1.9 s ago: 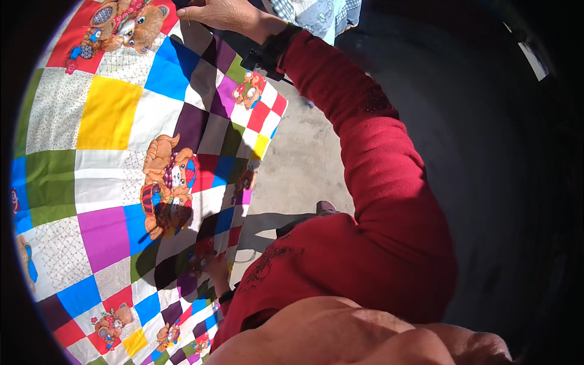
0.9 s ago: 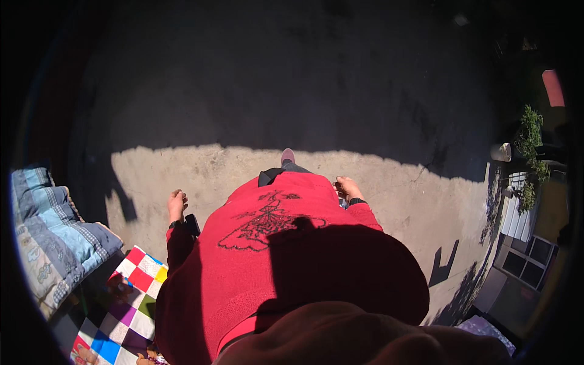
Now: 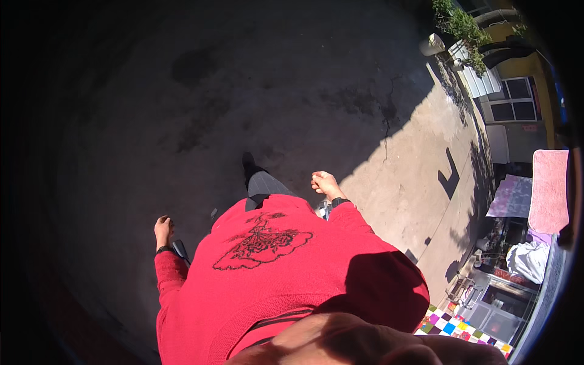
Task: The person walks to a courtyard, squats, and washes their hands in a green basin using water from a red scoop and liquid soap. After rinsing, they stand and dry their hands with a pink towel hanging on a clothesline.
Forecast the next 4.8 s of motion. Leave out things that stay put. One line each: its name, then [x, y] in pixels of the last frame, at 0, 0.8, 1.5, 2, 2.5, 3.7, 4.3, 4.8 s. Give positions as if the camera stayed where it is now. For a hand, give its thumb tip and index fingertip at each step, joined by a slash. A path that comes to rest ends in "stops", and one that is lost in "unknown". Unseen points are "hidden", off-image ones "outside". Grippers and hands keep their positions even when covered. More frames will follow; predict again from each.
left hand: [170, 219]/[170, 218] [143, 97]/[144, 99] [173, 4]/[172, 11] [156, 15]/[155, 16] outside outside unknown
right hand: [314, 176]/[313, 175] [271, 72]/[270, 75] [278, 11]/[278, 11] outside outside outside unknown

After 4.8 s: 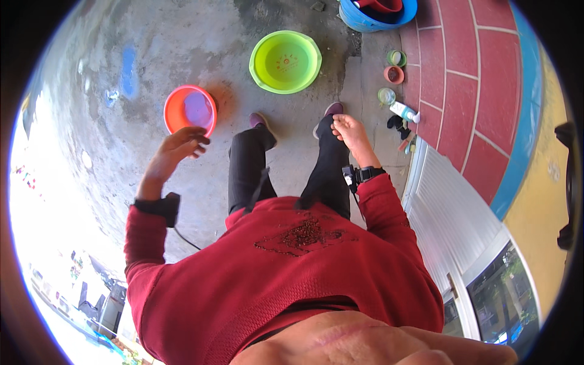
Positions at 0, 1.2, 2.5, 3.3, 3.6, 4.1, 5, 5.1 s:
green plastic basin: [286, 62] [288, 46] [278, 37] [287, 47] [288, 49] [289, 50] stops
red water scoop: [381, 5] [381, 5] outside outside [357, 5] [317, 39] outside [374, 1]
left hand: [195, 140]/[203, 131] [268, 72]/[271, 71] [258, 59]/[256, 55] [270, 70]/[271, 71] [269, 72]/[260, 72] [268, 71]/[258, 67] [269, 73]/[258, 73] [268, 74]/[258, 74]
right hand: [335, 120]/[333, 119] [325, 26]/[323, 23] [384, 10]/[388, 9] [402, 22]/[409, 14] [386, 40]/[391, 29] [347, 55]/[342, 45] [381, 20]/[392, 14] [379, 14]/[391, 11]

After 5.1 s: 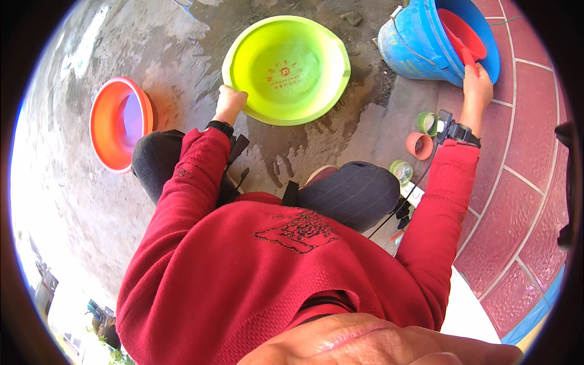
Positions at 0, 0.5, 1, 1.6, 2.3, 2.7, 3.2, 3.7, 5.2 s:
left hand: [242, 93]/[227, 88] [255, 56]/[266, 52] [303, 89]/[317, 96] [323, 104]/[341, 118] [245, 44]/[262, 39] [206, 46]/[216, 41] [259, 60]/[261, 64] [259, 81]/[257, 84] [296, 84]/[284, 81]
right hand: [468, 59]/[478, 62] [449, 10]/outside [337, 62]/[325, 56] [353, 44]/[343, 42] [280, 69]/[274, 70] [226, 102]/[197, 112] [278, 74]/[265, 85] [307, 84]/[311, 88] [278, 89]/[282, 87]

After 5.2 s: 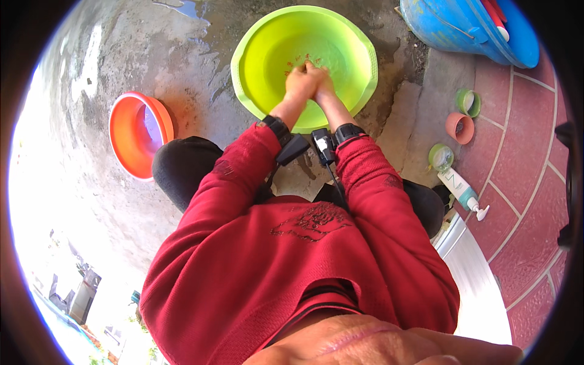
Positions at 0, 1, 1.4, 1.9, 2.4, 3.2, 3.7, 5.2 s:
left hand: [316, 69]/[303, 66] [315, 55]/[310, 54] [342, 77]/[313, 63] [325, 78]/[328, 83] [311, 58]/[306, 46] [278, 58]/[278, 56] [332, 72]/[336, 58] [328, 64]/[332, 43]
right hand: [297, 76]/[301, 72] [315, 50]/[303, 59] [318, 53]/[323, 51] [335, 76]/[321, 81] [310, 58]/[303, 60] [328, 65]/[324, 64] [329, 56]/[328, 53] [343, 38]/[324, 39]

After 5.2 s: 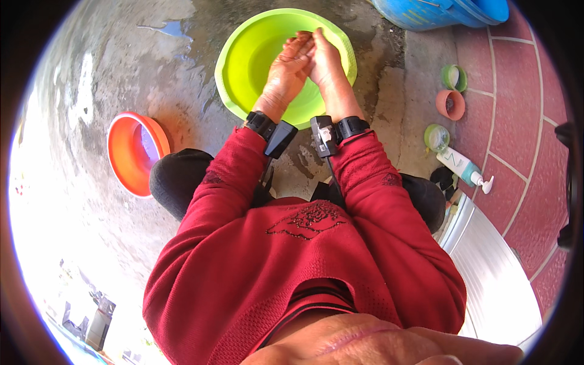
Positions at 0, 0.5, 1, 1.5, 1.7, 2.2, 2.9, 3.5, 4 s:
white soap bar: [454, 76] [454, 76] [450, 73] [456, 72] [462, 56] hidden hidden [320, 43] [375, 35]
left hand: [304, 57]/[305, 38] [309, 52]/[313, 56] [308, 63]/[308, 63] [304, 72]/[306, 71] [319, 64]/[321, 64] [308, 26]/[309, 18] [292, 30]/[280, 16] [307, 38]/[319, 35] [340, 47]/[343, 54]
right hand: [315, 31]/[297, 36] [421, 49]/[423, 50] [453, 72]/[456, 76] [451, 70]/[454, 73] [460, 45]/[450, 43] [324, 19]/[297, 27] [306, 20]/[277, 27] [315, 26]/[308, 33] [363, 22]/[363, 23]

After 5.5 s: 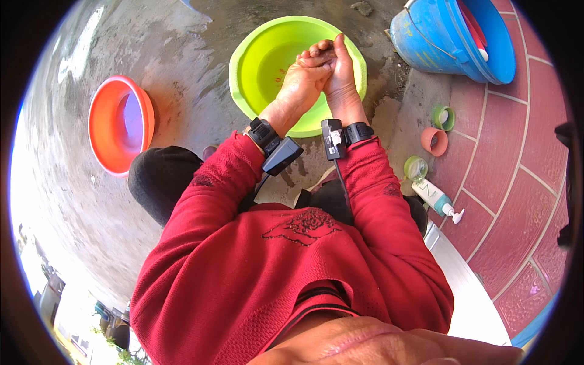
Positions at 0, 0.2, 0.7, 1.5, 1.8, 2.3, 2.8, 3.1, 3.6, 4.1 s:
left hand: [324, 66]/[328, 55] [309, 67]/[320, 55] [301, 64]/[307, 59] [321, 73]/[328, 56] [308, 57]/[305, 43] [265, 34]/[282, 40] [274, 34]/[284, 46] [264, 34]/[274, 49] [250, 30]/[260, 50] [238, 34]/[271, 33]
right hand: [334, 35]/[322, 48] [325, 35]/[315, 45] [298, 40]/[291, 45] [332, 35]/[318, 47] [308, 45]/[294, 48] [296, 63]/[285, 41] [296, 62]/[283, 38] [297, 59]/[289, 42] [288, 71]/[269, 59] [268, 66]/[264, 55]

